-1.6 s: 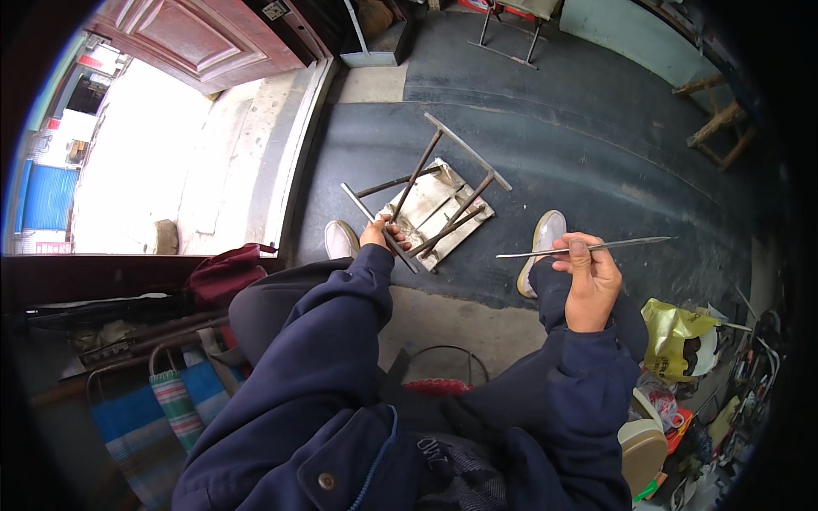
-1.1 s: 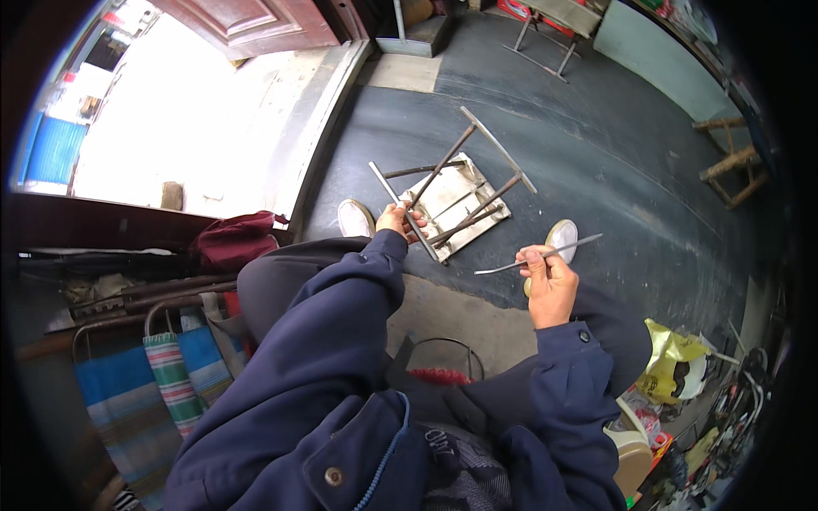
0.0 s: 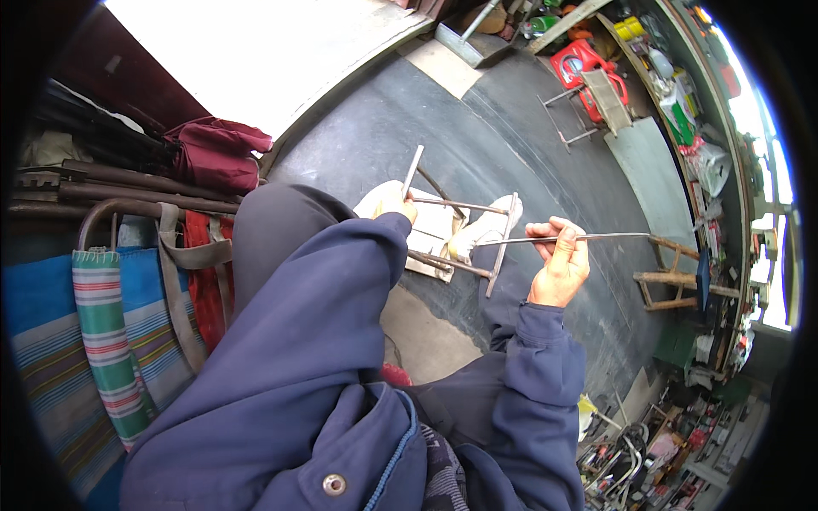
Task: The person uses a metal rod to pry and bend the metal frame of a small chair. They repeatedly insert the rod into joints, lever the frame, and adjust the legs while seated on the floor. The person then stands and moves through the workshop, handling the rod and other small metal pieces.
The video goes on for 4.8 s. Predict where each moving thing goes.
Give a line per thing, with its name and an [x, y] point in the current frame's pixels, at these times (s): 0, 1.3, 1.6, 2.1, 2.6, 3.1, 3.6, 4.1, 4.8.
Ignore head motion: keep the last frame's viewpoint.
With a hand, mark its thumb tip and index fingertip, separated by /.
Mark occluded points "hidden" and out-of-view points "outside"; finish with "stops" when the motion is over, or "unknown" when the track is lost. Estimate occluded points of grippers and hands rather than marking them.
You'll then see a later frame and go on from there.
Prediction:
thin metal rod: [566, 238] [459, 102] [456, 99] [454, 102] [455, 99] [453, 101] [460, 106] [464, 109] [466, 113]
small folding stool with metal frame and white seat: [447, 230] [432, 216] [430, 216] [427, 216] [430, 218] [435, 217] [429, 221] [440, 214] [432, 217]
left hand: [411, 196]/[407, 194] [407, 213]/[410, 210] [407, 212]/[410, 210] [407, 215]/[410, 209] [409, 202]/[409, 199] [414, 179]/[413, 172] [422, 183]/[412, 174] [419, 174]/[417, 176] [417, 184]/[416, 178]
right hand: [571, 226]/[553, 220] [462, 90]/[449, 97] [456, 88]/[444, 97] [456, 89]/[445, 98] [453, 78]/[454, 101] [451, 80]/[450, 100] [457, 86]/[451, 103] [469, 88]/[460, 108] [464, 88]/[464, 113]

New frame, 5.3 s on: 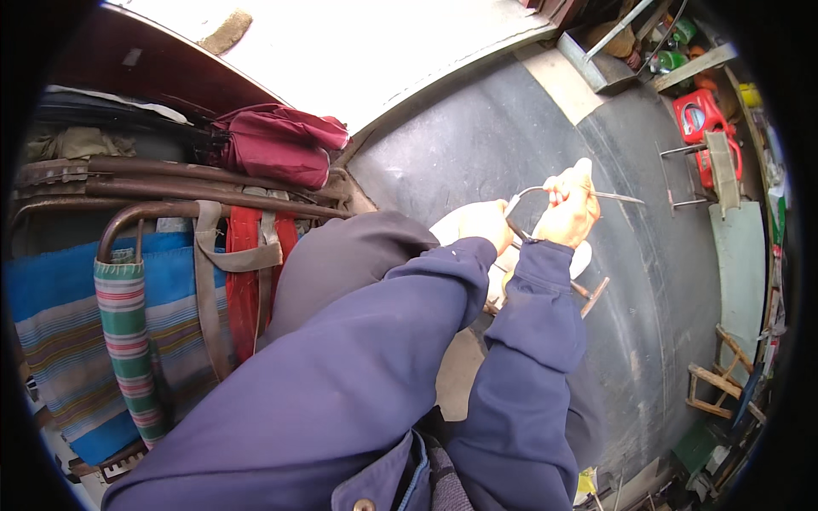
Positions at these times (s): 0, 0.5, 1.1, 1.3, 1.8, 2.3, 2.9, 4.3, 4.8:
thin metal rod: [575, 192] [584, 162] [580, 186] [571, 200] [583, 172] [592, 184] [596, 182] [584, 195] [583, 192]
small folding stool with metal frame and white seat: [504, 263] [525, 263] [505, 264] [505, 265] [518, 264] stops
right hand: [586, 161]/[566, 190] [607, 121]/[591, 151] [603, 151]/[581, 179] [599, 174]/[573, 204] [616, 139]/[596, 168] [642, 166]/[615, 188] [650, 168]/[620, 187] [625, 178]/[594, 200] [624, 177]/[594, 203]

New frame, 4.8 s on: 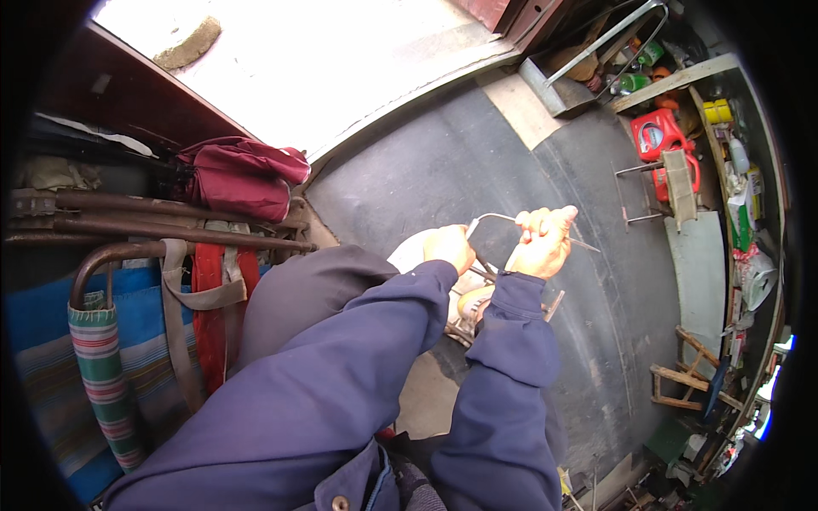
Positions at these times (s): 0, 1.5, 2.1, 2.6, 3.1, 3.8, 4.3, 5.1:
thin metal rod: [538, 226] [541, 320] [535, 349] [516, 381] [511, 409] [508, 388] [485, 428] [499, 409]
small folding stool with metal frame and white seat: [474, 287] [477, 319] stops
left hand: [466, 244]/[467, 237] [500, 290]/[510, 285] [515, 328]/[525, 326] [496, 361]/[487, 371] [464, 442]/[464, 433] [459, 400]/[465, 393] [462, 404]/[466, 393] [469, 392]/[463, 388]
right hand: [579, 211]/[549, 235] [555, 348]/[562, 333] [537, 386]/[528, 385] [525, 390]/[524, 381] [522, 405]/[538, 383] [508, 420]/[496, 397] [499, 430]/[474, 408] [501, 436]/[503, 405]

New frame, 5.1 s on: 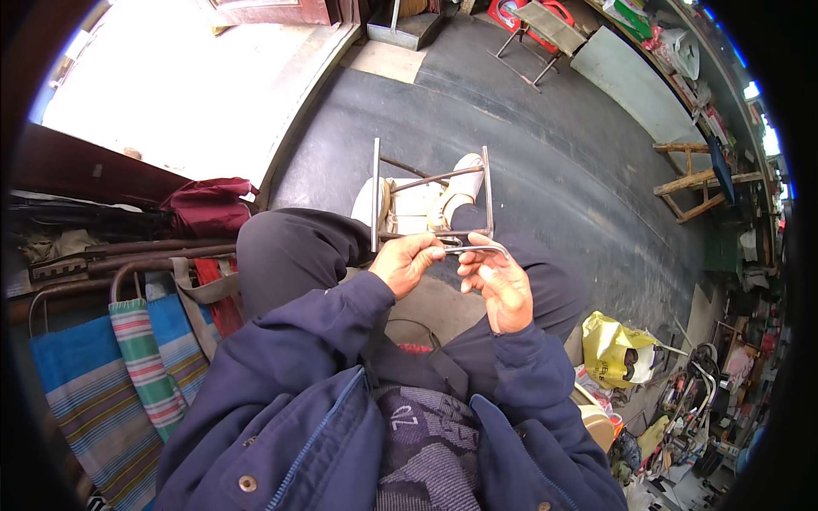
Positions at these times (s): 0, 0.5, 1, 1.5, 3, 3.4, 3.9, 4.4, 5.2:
thin metal rod: [474, 248] [486, 244] [484, 208] [426, 157] [414, 120] [422, 116] [404, 99] [378, 92] [350, 87]
left hand: [441, 251]/[438, 254] [457, 276]/[457, 290] [449, 258]/[453, 254] [396, 168]/[397, 155] [413, 132]/[402, 113] [414, 123]/[413, 112] [404, 113]/[403, 111] [386, 116]/[388, 114] [357, 63]/[373, 90]
right hand: [487, 264]/[472, 240] [475, 253]/[466, 249] [480, 216]/[470, 220] [431, 161]/[423, 163] [419, 124]/[422, 135] [441, 91]/[437, 98] [398, 79]/[392, 94] [365, 77]/[366, 91] [344, 91]/[345, 89]

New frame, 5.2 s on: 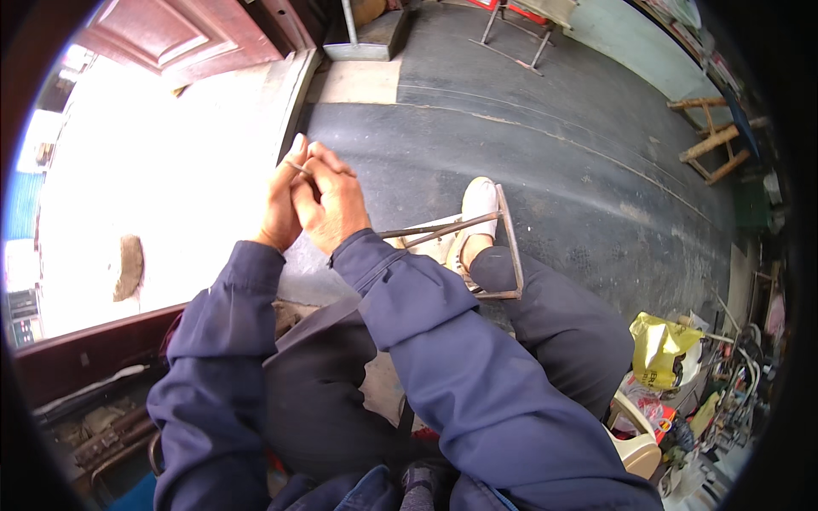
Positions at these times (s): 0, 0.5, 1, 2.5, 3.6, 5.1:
thin metal rod: [305, 174] [334, 146] [344, 149] [357, 236] hidden hidden
left hand: [300, 140]/[336, 168] [328, 136]/[349, 145] [334, 136]/[356, 145] [348, 227]/[352, 260] [368, 292]/[357, 301] [390, 293]/[387, 306]
right hand: [299, 180]/[300, 175] [326, 156]/[322, 150] [343, 159]/[335, 150] [367, 243]/[356, 253] [329, 274]/[343, 289] [350, 284]/[364, 290]

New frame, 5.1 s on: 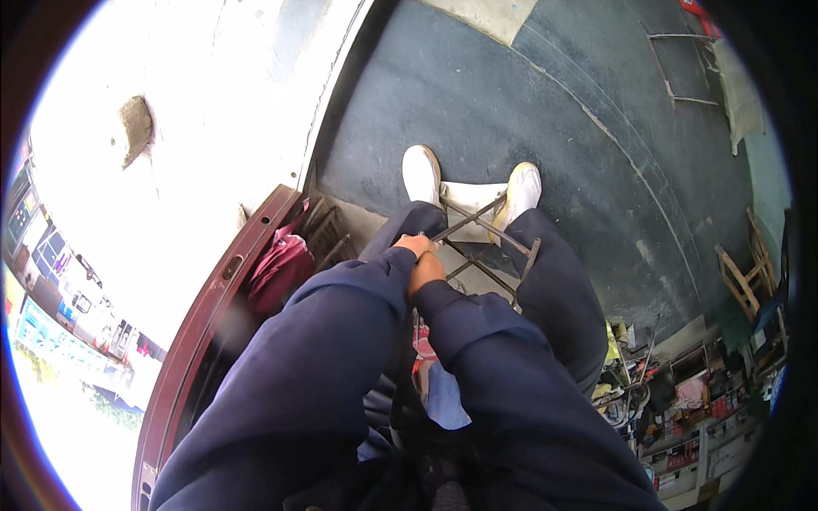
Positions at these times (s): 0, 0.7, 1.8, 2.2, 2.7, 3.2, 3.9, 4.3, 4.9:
left hand: [429, 252]/[422, 251] [433, 242]/[438, 236] [432, 241]/[425, 239] [435, 250]/[427, 238] [437, 237]/[431, 235] [436, 232]/[423, 229] [436, 234]/[430, 235] stops
right hand: [404, 262]/[412, 260] [423, 270]/[425, 268] [419, 275]/[422, 273] [417, 283]/[421, 269] [415, 278]/[425, 265] [420, 276]/[431, 265] [431, 277]/[443, 266] [430, 274]/[443, 262] [433, 268]/[444, 255]

